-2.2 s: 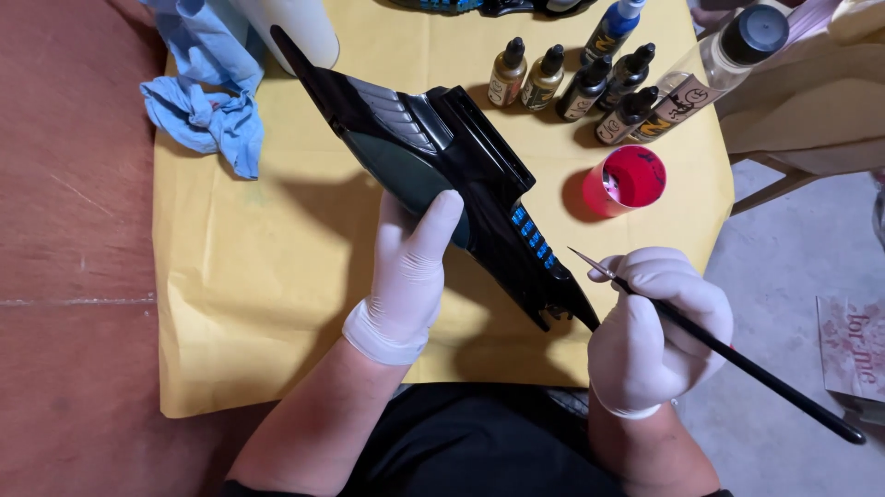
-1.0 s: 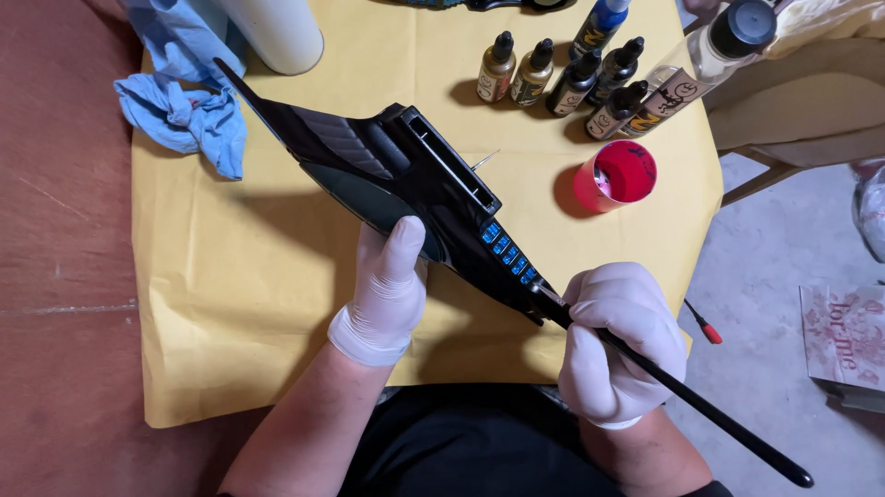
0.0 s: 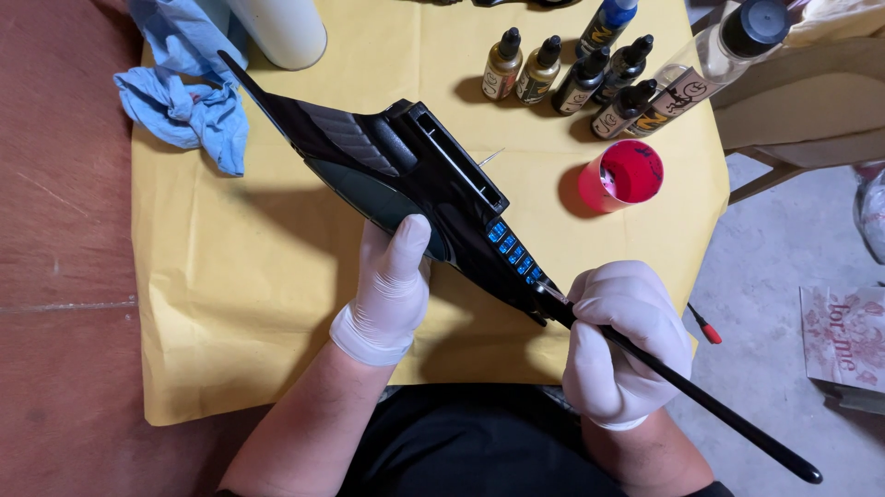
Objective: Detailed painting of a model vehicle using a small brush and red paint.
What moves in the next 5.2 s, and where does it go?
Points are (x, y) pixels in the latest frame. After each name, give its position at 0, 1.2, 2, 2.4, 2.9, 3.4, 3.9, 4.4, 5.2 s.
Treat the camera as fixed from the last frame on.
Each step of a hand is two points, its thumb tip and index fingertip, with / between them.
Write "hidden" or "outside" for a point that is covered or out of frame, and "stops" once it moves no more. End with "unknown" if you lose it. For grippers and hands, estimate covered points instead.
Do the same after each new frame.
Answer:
black model car body with green canopy: (415, 193) (413, 194) (461, 171) (450, 191) (445, 280) (447, 300) (450, 305) stops
fine black paintbrush: (669, 376) (670, 375) (728, 333) (739, 370) (613, 423) (594, 427) (592, 443) (565, 452) (545, 459)
left hand: (418, 217)/(413, 155) (416, 216)/(413, 159) (461, 184)/(443, 152) (419, 176)/(440, 140) (462, 220)/(488, 266) (478, 245)/(483, 296) (481, 247)/(483, 296) (485, 256)/(470, 303) (481, 259)/(472, 303)
right hand: (583, 314)/(584, 312) (583, 316)/(585, 313) (641, 290)/(658, 287) (673, 347)/(688, 332) (554, 421)/(556, 395) (520, 412)/(519, 389) (515, 424)/(517, 399) (502, 440)/(505, 412) (477, 440)/(481, 406)

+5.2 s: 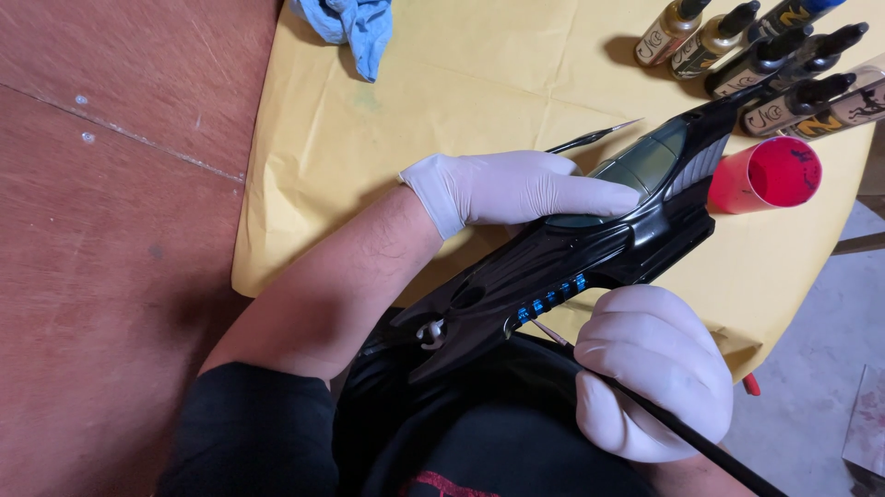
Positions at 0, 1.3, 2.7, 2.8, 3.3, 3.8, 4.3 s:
fine black paintbrush: (657, 411) (650, 410) (650, 412) (649, 411) (650, 412) (648, 411) (698, 407)
right hand: (582, 377)/(591, 348) (578, 371)/(584, 351) (586, 369)/(591, 350) (586, 369)/(591, 350) (581, 370)/(589, 348) (584, 367)/(587, 350) (626, 373)/(629, 346)

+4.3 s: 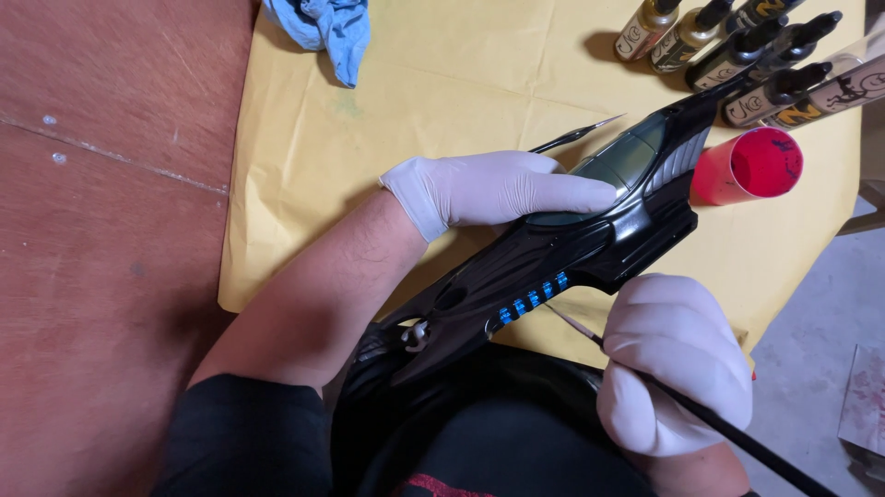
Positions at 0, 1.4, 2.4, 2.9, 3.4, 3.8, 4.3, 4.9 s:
fine black paintbrush: (684, 403) (654, 405) (704, 411) (678, 404) (670, 403) stops
left hand: (618, 192)/(593, 243) (616, 202)/(583, 240) (610, 199)/(610, 231) (605, 201)/(605, 229) (608, 200)/(606, 231) (606, 200)/(603, 231) (606, 199)/(613, 227) (608, 200)/(612, 230)
right hand: (613, 371)/(616, 344) (580, 361)/(582, 339) (620, 370)/(623, 348) (600, 347)/(600, 333) (593, 340)/(595, 330) stops

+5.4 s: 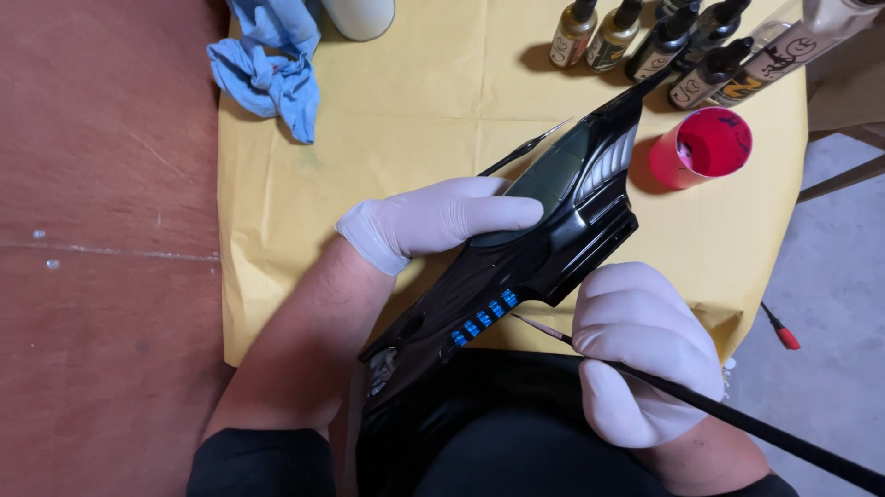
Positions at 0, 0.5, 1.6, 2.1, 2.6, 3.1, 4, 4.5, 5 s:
black model car body with green canopy: (501, 260) (507, 259) (503, 260) (500, 259) (547, 267) (585, 277) (289, 248) (272, 211) (322, 207)
fine black paintbrush: (698, 400) (655, 401) (656, 397) (652, 396) (777, 355) (791, 289) (707, 265) (702, 264) (728, 272)
left hand: (541, 212)/(558, 231) (539, 212)/(559, 227) (540, 212)/(557, 233) (540, 212)/(559, 231) (524, 203)/(550, 214) (460, 169)/(495, 172) (292, 182)/(299, 112) (298, 174)/(316, 114) (321, 156)/(337, 104)
right hand: (587, 361)/(584, 346) (560, 346)/(559, 332) (562, 346)/(560, 329) (558, 347)/(557, 327) (722, 350)/(723, 325) (729, 280)/(726, 262) (675, 270)/(680, 251) (670, 268)/(673, 249) (668, 266)/(671, 251)

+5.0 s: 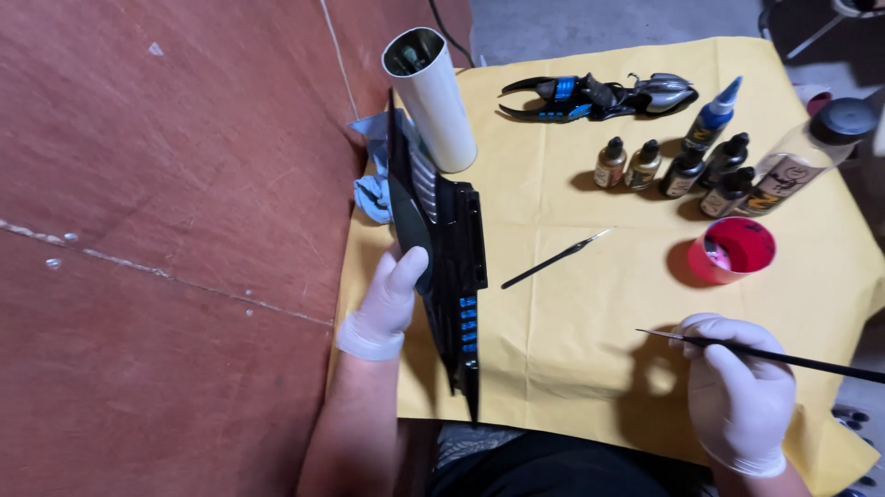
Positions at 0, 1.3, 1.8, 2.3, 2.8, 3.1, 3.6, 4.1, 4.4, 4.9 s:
black model car body with green canopy: (442, 262) (475, 247) (477, 244) (476, 235) stops
fine black paintbrush: (763, 355) (746, 363) (746, 359) (718, 351) (725, 350) (722, 348) (722, 352) (697, 401) (689, 383) (682, 399)
crumpled blue paper towel: (372, 197) (372, 197) (372, 197) (372, 197) (372, 197) (393, 206) (352, 212) (561, 318) (569, 332) (563, 358)
left hand: (424, 249)/(435, 216) (510, 222)/(470, 204) (510, 219)/(470, 207) (484, 216)/(458, 176) (483, 221)/(493, 210) (358, 187)/(365, 166) (345, 225)/(340, 222) (562, 324)/(562, 292) (567, 347)/(573, 311) (563, 353)/(561, 326)
right hand: (706, 348)/(708, 334) (711, 348)/(697, 325) (705, 347)/(706, 327) (698, 348)/(701, 324) (701, 346)/(705, 330) (700, 345)/(704, 329) (702, 351)/(705, 333) (671, 403)/(668, 382) (657, 379)/(652, 362) (656, 397)/(646, 378)

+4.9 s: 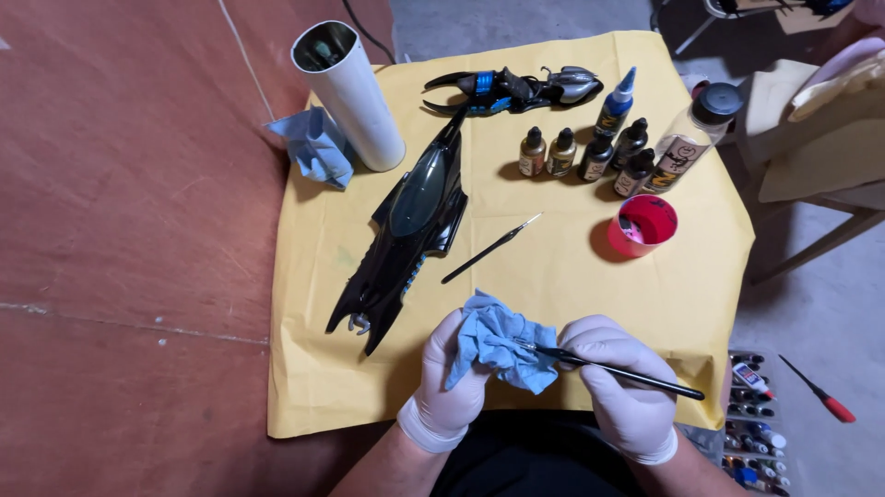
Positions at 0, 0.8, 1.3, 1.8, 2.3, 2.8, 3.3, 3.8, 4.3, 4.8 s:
fine black paintbrush: (611, 369) (614, 352) (653, 366) (554, 266) (493, 198) (493, 193) (493, 193) (493, 193) (493, 193) hidden
fine black paintbrush: (491, 248) (491, 248) (491, 248) (491, 248) (491, 248) (483, 250) (787, 316) (732, 302) (724, 306) (721, 306)
crumpled blue paper towel: (501, 345) (498, 324) (454, 319) (495, 352) (479, 358) (488, 354) (523, 301) (567, 206) (578, 199) (587, 205)
left hand: (500, 340)/(497, 314) (510, 341)/(505, 301) (468, 319)/(469, 308) (503, 361)/(468, 365) (492, 367)/(448, 370) (508, 360)/(482, 365) (512, 296)/(544, 281) (550, 240)/(550, 233) (576, 245)/(560, 233) (571, 180)/(580, 170)
right hand: (587, 370)/(576, 353) (603, 348)/(592, 342) (620, 367)/(619, 351) (541, 263)/(525, 259) (502, 194)/(497, 190) (518, 235)/(521, 239) (737, 305)/(754, 298) (687, 288)/(681, 277) (678, 293)/(670, 278) (676, 292)/(669, 280)

